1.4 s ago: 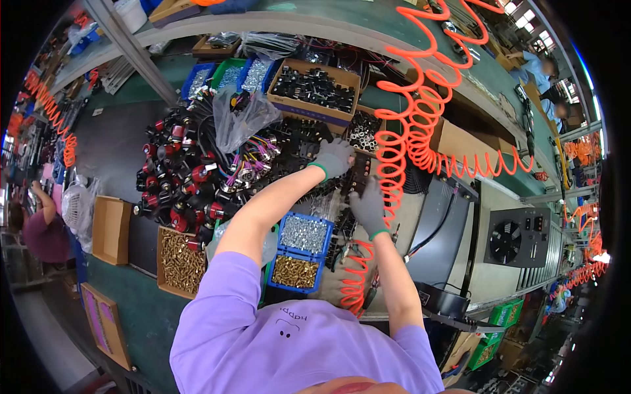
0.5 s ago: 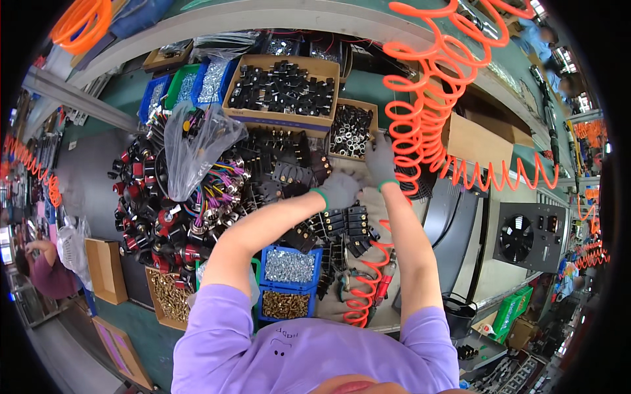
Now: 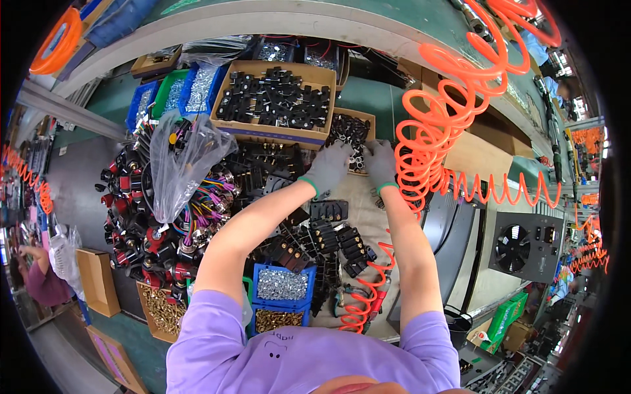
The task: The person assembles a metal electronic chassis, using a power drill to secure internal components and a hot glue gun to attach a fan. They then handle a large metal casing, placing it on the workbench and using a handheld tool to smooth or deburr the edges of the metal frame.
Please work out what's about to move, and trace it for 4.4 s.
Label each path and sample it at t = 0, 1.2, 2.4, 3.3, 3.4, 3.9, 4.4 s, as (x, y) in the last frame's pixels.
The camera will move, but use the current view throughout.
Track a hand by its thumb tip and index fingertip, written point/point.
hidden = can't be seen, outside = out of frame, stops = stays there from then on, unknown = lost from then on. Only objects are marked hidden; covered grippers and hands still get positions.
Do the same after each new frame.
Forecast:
gray L-shaped metal chassis with fan and purple-tagged cable: (450, 266) (450, 266) (450, 266) (425, 280) (427, 281) (426, 301) (420, 312)
small black panel-mount connector: hidden hidden (391, 334) (431, 362) (434, 360) (429, 361) hidden
small silver nut: hidden (350, 186) hidden hidden hidden (454, 339) (441, 354)
left hand: (347, 159)/(348, 154) (360, 137)/(358, 134) (383, 341)/(389, 330) (433, 363)/(430, 361) (434, 363)/(430, 362) (432, 362)/(428, 360) (421, 368)/(415, 361)
right hand: (366, 149)/(367, 144) (351, 191)/(348, 185) (460, 333)/(459, 327) (465, 317)/(462, 310) (465, 317)/(463, 310) (459, 340)/(454, 335) (446, 353)/(438, 351)

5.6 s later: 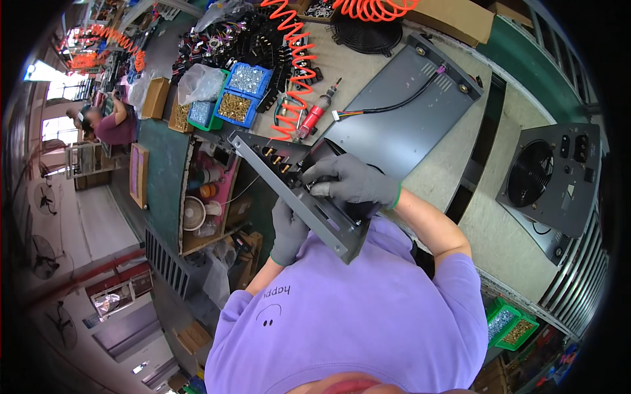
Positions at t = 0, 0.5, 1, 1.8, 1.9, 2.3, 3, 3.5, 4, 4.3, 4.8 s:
gray L-shaped metal chassis with fan and purple-tagged cable: (353, 150) (358, 148) (364, 152) (366, 152) (366, 152) (368, 150) (353, 148) stops
left hand: (303, 198)/(305, 194) (302, 197)/(306, 184) (304, 193)/(306, 181) (301, 195)/(302, 180) (300, 195)/(300, 179) (301, 195)/(304, 185) (304, 195)/(306, 184) (300, 198)/(302, 191) (299, 203)/(300, 197) (301, 203)/(303, 198) (300, 199)/(303, 202)
right hand: (317, 192)/(306, 177) (317, 190)/(307, 179) (313, 188)/(311, 181) (312, 189)/(309, 185) (309, 188)/(309, 184) (314, 189)/(310, 182) (319, 186)/(307, 166) (335, 195)/(307, 156) (332, 195)/(304, 156) (327, 193)/(303, 155) (313, 193)/(307, 182)

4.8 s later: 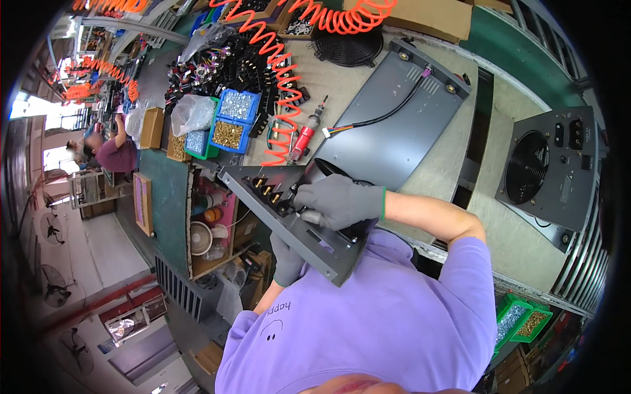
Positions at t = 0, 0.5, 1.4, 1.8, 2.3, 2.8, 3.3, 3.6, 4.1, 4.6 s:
gray L-shaped metal chassis with fan and purple-tagged cable: (345, 169) (345, 164) (348, 169) (355, 175) (363, 186) (368, 182) (371, 183) (371, 183) (345, 174) (343, 168)
left hand: (297, 223)/(301, 225) (302, 220)/(304, 214) (300, 206)/(310, 212) (301, 202)/(313, 211) (288, 191)/(301, 199) (282, 186)/(297, 187) (277, 182)/(295, 191) (289, 182)/(303, 191) (289, 206)/(302, 213) (262, 171)/(267, 174)
right hand: (307, 218)/(301, 207) (306, 213)/(306, 203) (450, 285)/(460, 283) (447, 315)/(456, 318) (434, 320)/(444, 327) (430, 312)/(438, 318) (404, 340)/(407, 344) (407, 347)/(409, 352) (447, 323)/(454, 324) (484, 261)/(493, 257)

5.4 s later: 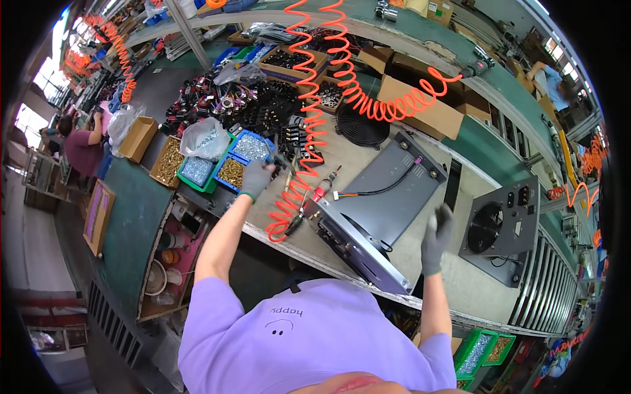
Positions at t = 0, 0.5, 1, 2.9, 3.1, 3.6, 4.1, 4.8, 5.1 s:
gray L-shaped metal chassis with fan and purple-tagged cable: (370, 219) (370, 219) (370, 219) (366, 239) (367, 237) (368, 237) (361, 242) (364, 238) (363, 237)
teal-handled pliers: (277, 162) (359, 120) (408, 176) (370, 227) (368, 227) stops
left hand: (273, 167)/(265, 169) (362, 161)/(347, 145) (311, 200)/(311, 192) (316, 277)/(319, 282) (318, 274)/(323, 279) (321, 273)/(326, 277) (320, 275)/(321, 267) (329, 270)/(332, 261) (323, 263)/(327, 258)
right hand: (430, 218)/(440, 205) (337, 188)/(372, 111) (401, 212)/(380, 190) (371, 213)/(359, 205) (370, 214)/(358, 205) (366, 214)/(354, 204) (369, 221)/(355, 213) (378, 223)/(355, 213) (378, 226)/(355, 215)

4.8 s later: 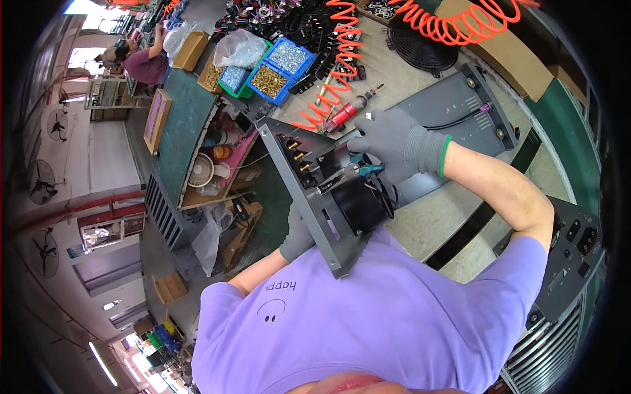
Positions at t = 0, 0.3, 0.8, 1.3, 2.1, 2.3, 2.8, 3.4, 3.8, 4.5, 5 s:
gray L-shaped metal chassis with fan and purple-tagged cable: (373, 177) (375, 176) (388, 164) (385, 170) (382, 167) (388, 163) (404, 172) stops
teal-handled pliers: (349, 172) (346, 175) (344, 184) (349, 189) (434, 270) (424, 323) (390, 343) hidden hidden hidden hidden
left hand: (319, 200)/(330, 191) (320, 190)/(329, 186) (326, 186)/(326, 175) (320, 188)/(327, 177) (308, 156)/(298, 129) (307, 145)/(294, 111) (336, 163)/(338, 149) (269, 72)/(268, 67) (259, 11)/(257, 7) outside outside
right hand: (387, 166)/(358, 145) (384, 170)/(356, 147) (379, 172)/(358, 148) (380, 173)/(354, 148) (412, 240)/(435, 230) (410, 282)/(424, 285) (388, 328)/(392, 341) (397, 334)/(398, 340) (374, 276)/(376, 275) (332, 193)/(340, 194) (328, 173)/(336, 175)

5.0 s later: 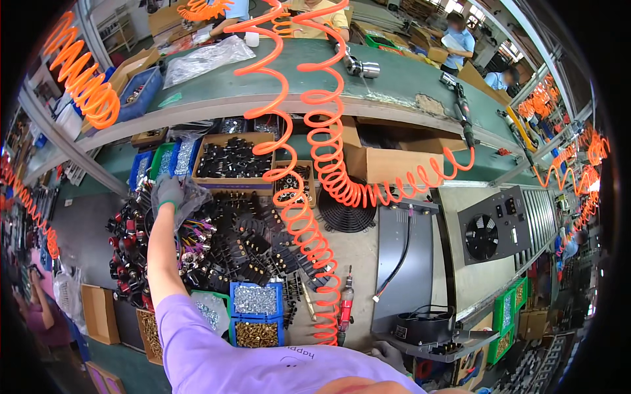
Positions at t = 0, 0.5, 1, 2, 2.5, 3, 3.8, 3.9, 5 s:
black switch with wire harness and yellow tag: (177, 181) (169, 179) (158, 177) (372, 376) (391, 381) (425, 375) (446, 361) (448, 355) (447, 355)
left hand: (183, 182)/(175, 180) (181, 190)/(181, 183) (157, 179)/(156, 173) (385, 388)/(387, 372) (385, 383)/(387, 372) (417, 380)/(414, 370) (451, 369)/(438, 361) (454, 361)/(441, 355) (458, 352)/(445, 353)
right hand: (374, 350)/(374, 345) (367, 338)/(363, 333) (356, 340)/(354, 332) (393, 366)/(390, 358) (418, 365)/(422, 355) (438, 375)/(433, 365) (493, 353)/(482, 352) (507, 320)/(498, 318) (458, 336)/(444, 339)

